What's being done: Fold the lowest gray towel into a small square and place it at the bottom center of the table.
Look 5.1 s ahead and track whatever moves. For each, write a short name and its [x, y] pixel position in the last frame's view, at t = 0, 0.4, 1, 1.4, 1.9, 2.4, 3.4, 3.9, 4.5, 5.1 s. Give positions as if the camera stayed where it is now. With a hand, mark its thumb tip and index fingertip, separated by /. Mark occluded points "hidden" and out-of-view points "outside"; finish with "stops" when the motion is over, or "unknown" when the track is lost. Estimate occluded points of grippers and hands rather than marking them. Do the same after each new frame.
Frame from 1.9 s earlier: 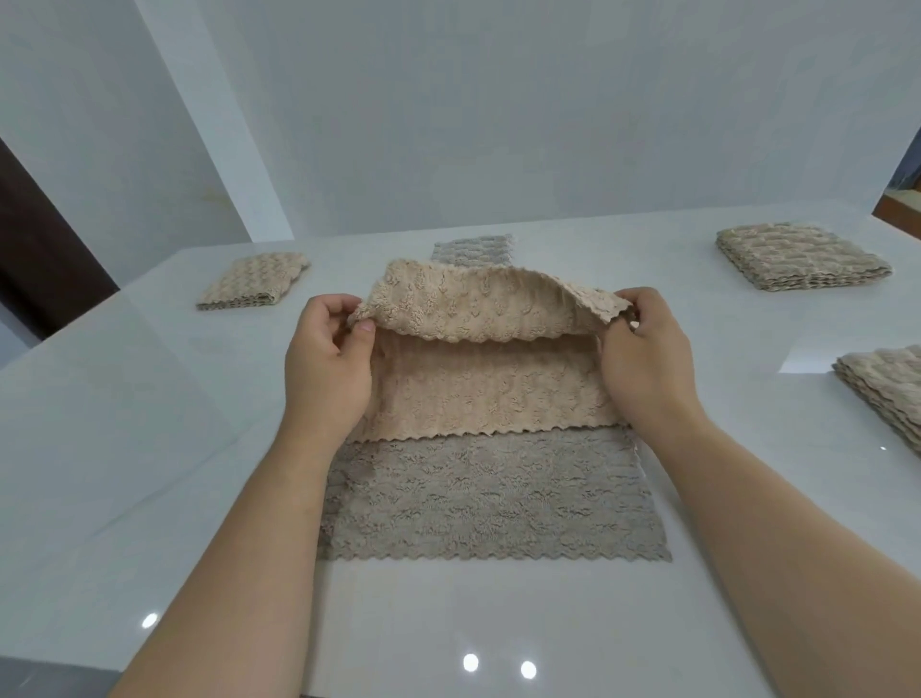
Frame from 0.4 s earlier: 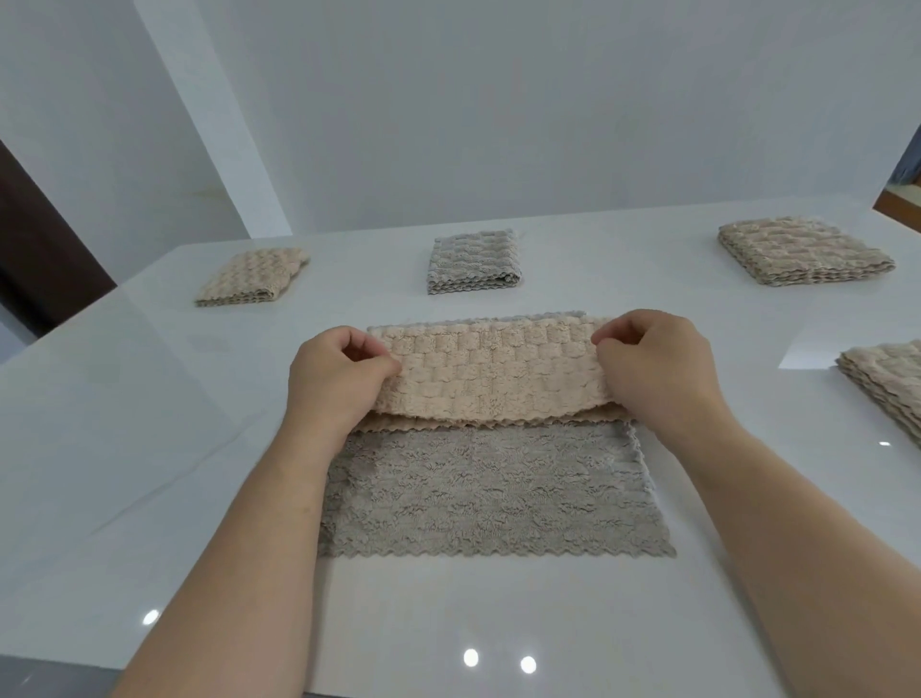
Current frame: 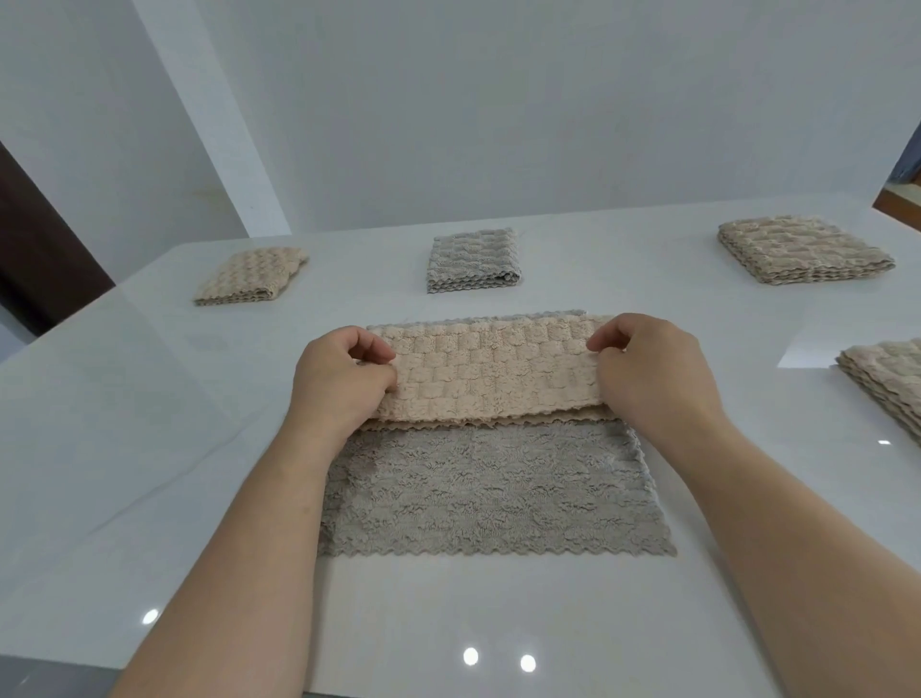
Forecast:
beige textured towel: [492, 371] [492, 373] [493, 372] [493, 372] [493, 372] [489, 372] [485, 327] [469, 334] [470, 347] [453, 316]
left hand: [389, 381]/[392, 358] [385, 372]/[397, 359] [486, 356]/[477, 323] [442, 349]/[398, 328] [391, 325]/[383, 359] [380, 341]/[374, 335] [357, 262]/[351, 265] [453, 270]/[441, 282] [458, 265]/[447, 281] [397, 256]/[403, 244]
right hand: [618, 360]/[586, 351] [609, 370]/[580, 354] [507, 357]/[506, 325] [556, 340]/[580, 315] [583, 332]/[612, 313] [614, 341]/[613, 327] [611, 239]/[627, 240] [482, 285]/[490, 279] [496, 321]/[459, 276] [518, 293]/[516, 256]

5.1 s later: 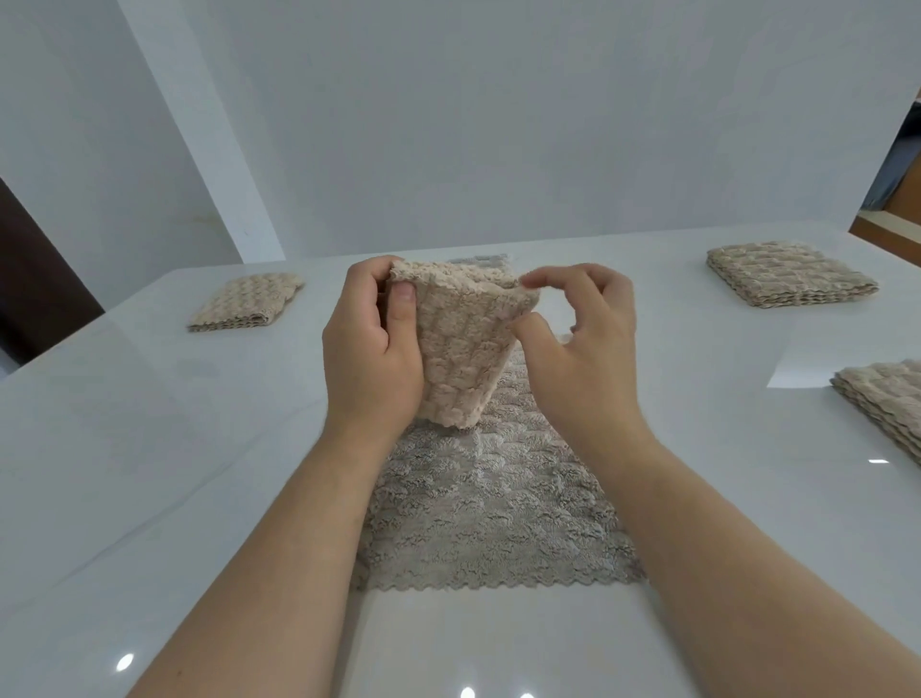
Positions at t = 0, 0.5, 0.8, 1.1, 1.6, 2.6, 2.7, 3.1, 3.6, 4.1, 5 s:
beige textured towel: [458, 343] [447, 368] [442, 377] [451, 385] [446, 367] [455, 362] [458, 363] [449, 357] [447, 359] [485, 375] [475, 372]
left hand: [400, 283]/[405, 271] [398, 284]/[399, 283] [390, 292]/[400, 299] [396, 304]/[402, 310] [378, 335]/[392, 362] [372, 318]/[382, 334] [379, 321]/[384, 335] [357, 319]/[363, 329] [371, 315]/[378, 325] [431, 314]/[450, 351] [424, 317]/[426, 355]
right hand: [520, 318]/[518, 282] [493, 306]/[522, 363] [492, 310]/[518, 370] [491, 322]/[505, 351] [490, 315]/[502, 298] [518, 382]/[526, 287] [527, 376]/[534, 290] [517, 370]/[513, 313] [508, 345]/[488, 314] [542, 312]/[532, 350] [539, 322]/[541, 347]

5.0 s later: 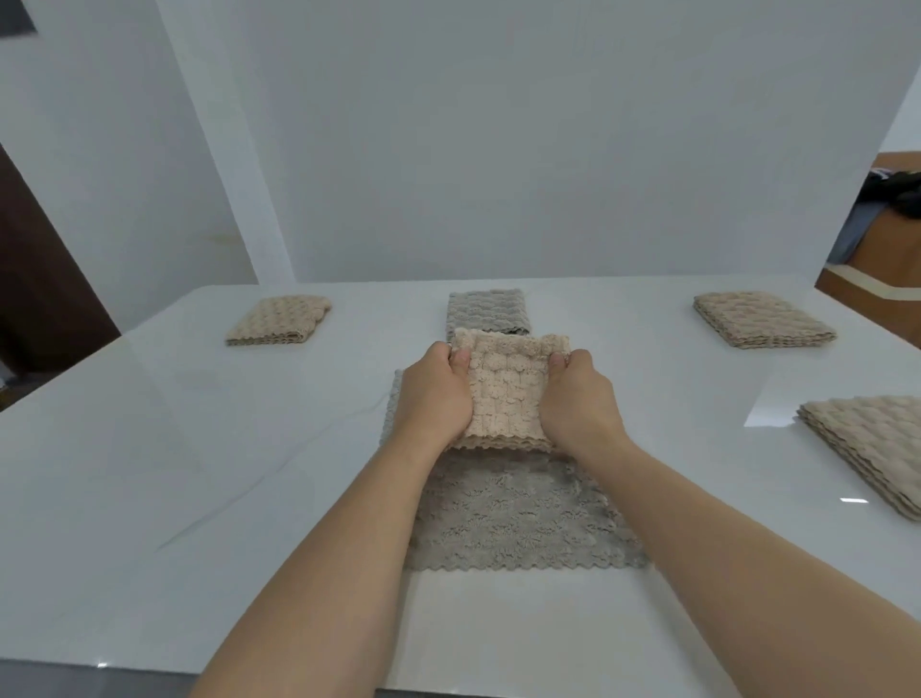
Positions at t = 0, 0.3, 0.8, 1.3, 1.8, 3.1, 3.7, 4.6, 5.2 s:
beige textured towel: [507, 390] [375, 391] [172, 442] [159, 442] [170, 442] stops
gray textured towel: [509, 472] [509, 472] [509, 472] [509, 472] [509, 472] [509, 472] [509, 472] [530, 454] [533, 455]
left hand: [463, 342]/[462, 374] [333, 345]/[330, 380] [155, 394]/[143, 428] [139, 395]/[105, 402] [169, 413]/[183, 390] [471, 393]/[449, 379] [435, 380]/[413, 356] [429, 396]/[433, 373] [430, 386]/[420, 382]
right hand: [559, 351]/[560, 372] [432, 383]/[444, 362] [243, 434]/[246, 382] [225, 433]/[234, 392] [195, 430]/[227, 395] [586, 380]/[592, 355] [588, 379]/[592, 381] [582, 391]/[582, 396] [606, 389]/[586, 374]

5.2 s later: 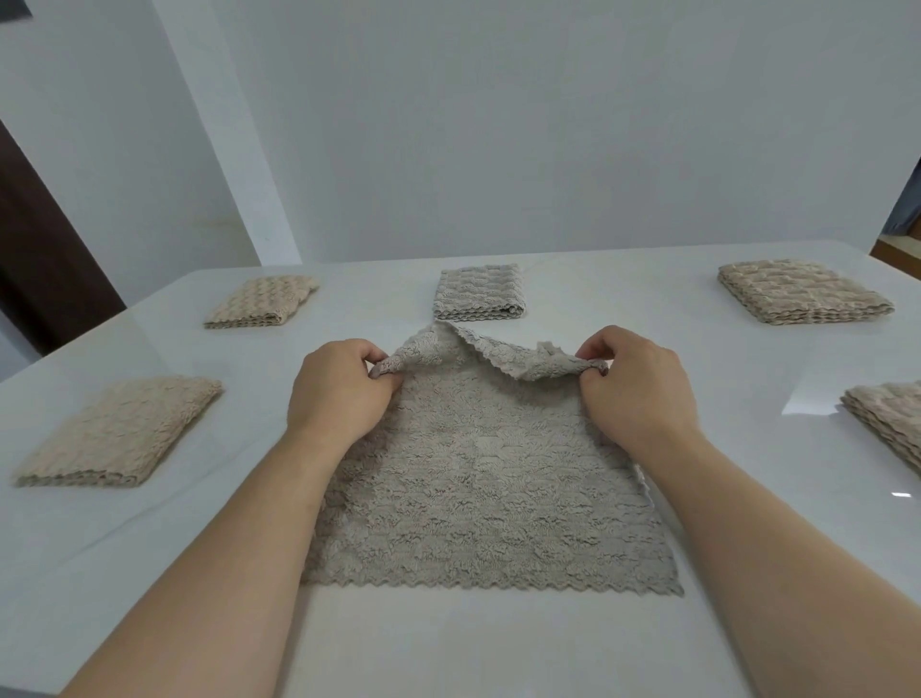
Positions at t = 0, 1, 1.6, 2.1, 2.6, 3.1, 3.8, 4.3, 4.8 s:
gray textured towel: [489, 452] [482, 385] [487, 396] [488, 400] [480, 400] [481, 404] [479, 408] [482, 409] [491, 410]
left hand: [401, 370]/[389, 365] [409, 350]/[394, 339] [393, 383]/[408, 371] [391, 390]/[381, 371] [358, 385]/[376, 395] [383, 391]/[365, 377] [383, 407]/[359, 380] [383, 412]/[361, 388] [412, 359]/[405, 332]
right hand: [602, 373]/[579, 355] [567, 372]/[557, 358] [588, 357]/[611, 386] [572, 349]/[588, 393] [599, 385]/[578, 377] [617, 394]/[582, 386] [615, 401]/[588, 386] [607, 415]/[590, 395] [598, 398]/[597, 371]

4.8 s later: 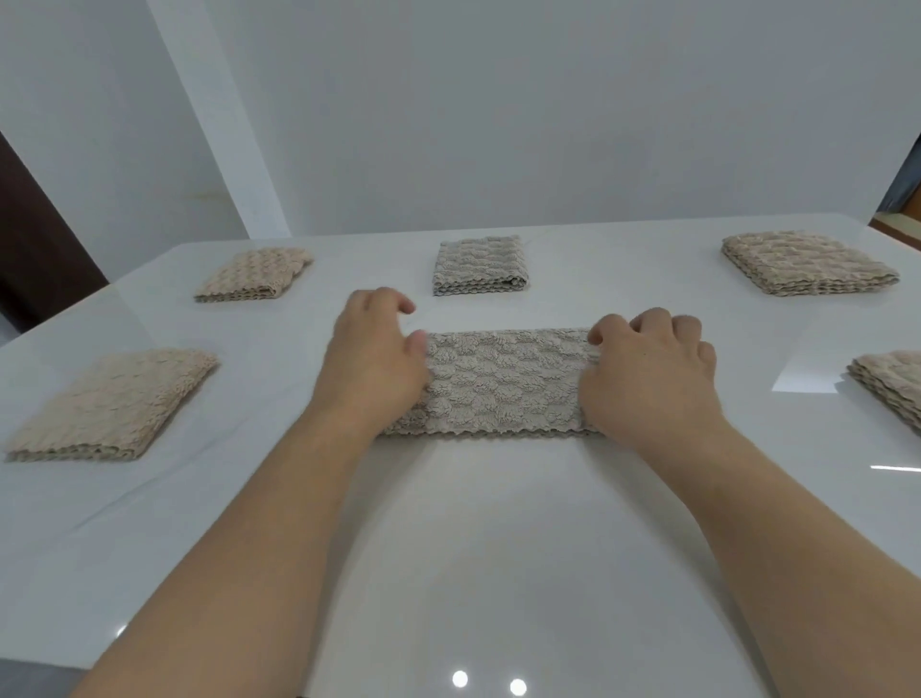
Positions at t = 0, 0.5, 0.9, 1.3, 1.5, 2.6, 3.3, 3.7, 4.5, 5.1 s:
gray textured towel: [497, 381] [504, 383] [504, 383] [504, 383] [504, 383] [502, 381] [521, 352] [514, 348] [507, 376] [498, 327]
left hand: [417, 329]/[408, 302] [496, 359]/[493, 329] [445, 350]/[425, 327] [432, 348]/[408, 341] [398, 339]/[403, 348] [386, 298]/[380, 313] [376, 271]/[368, 267] [447, 252]/[421, 244] [534, 269]/[481, 246] [458, 252]/[444, 219]
right hand: [607, 368]/[606, 342] [516, 359]/[515, 331] [561, 345]/[581, 327] [598, 342]/[620, 325] [607, 335]/[607, 342] [621, 338]/[602, 345] [617, 292]/[627, 291] [557, 285]/[564, 285] [547, 329]/[501, 290] [543, 301]/[566, 253]

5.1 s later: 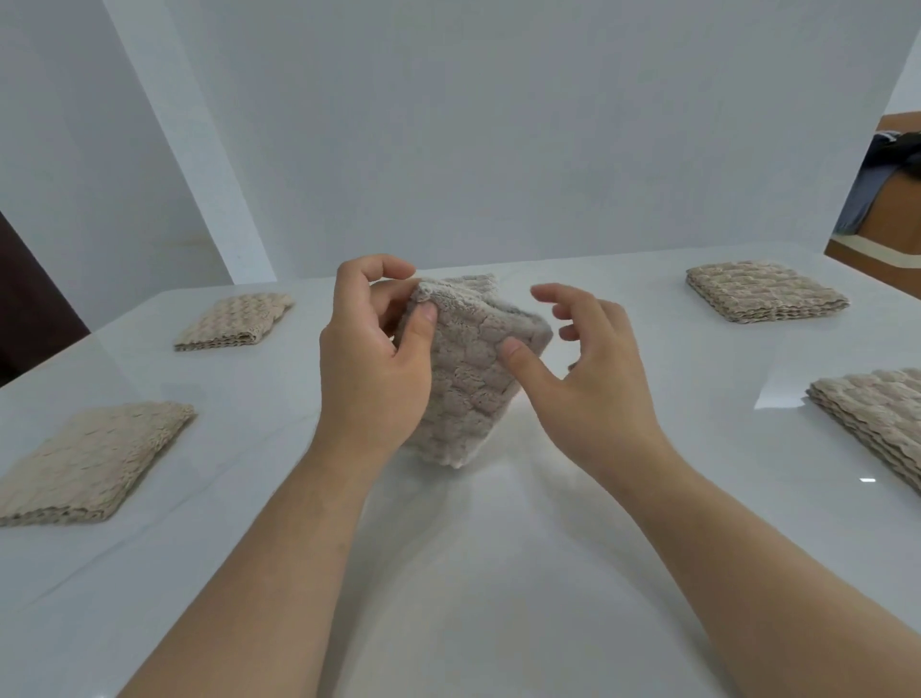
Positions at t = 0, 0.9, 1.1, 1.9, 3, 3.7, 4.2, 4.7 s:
gray textured towel: [466, 371] [481, 414] [485, 418] [446, 379] [451, 374] [453, 379] [455, 396] [453, 400]
left hand: [425, 302]/[409, 272] [462, 323]/[425, 306] [472, 345]/[463, 376] [396, 342]/[415, 364] [393, 325]/[407, 355] [401, 350]/[415, 369] [412, 349]/[421, 375] [405, 364]/[405, 391]
right hand: [509, 344]/[528, 298] [530, 325]/[558, 373] [540, 325]/[569, 371] [494, 361]/[511, 320] [523, 373]/[511, 336] [527, 397]/[492, 406] [528, 402]/[496, 379] [530, 403]/[505, 379]

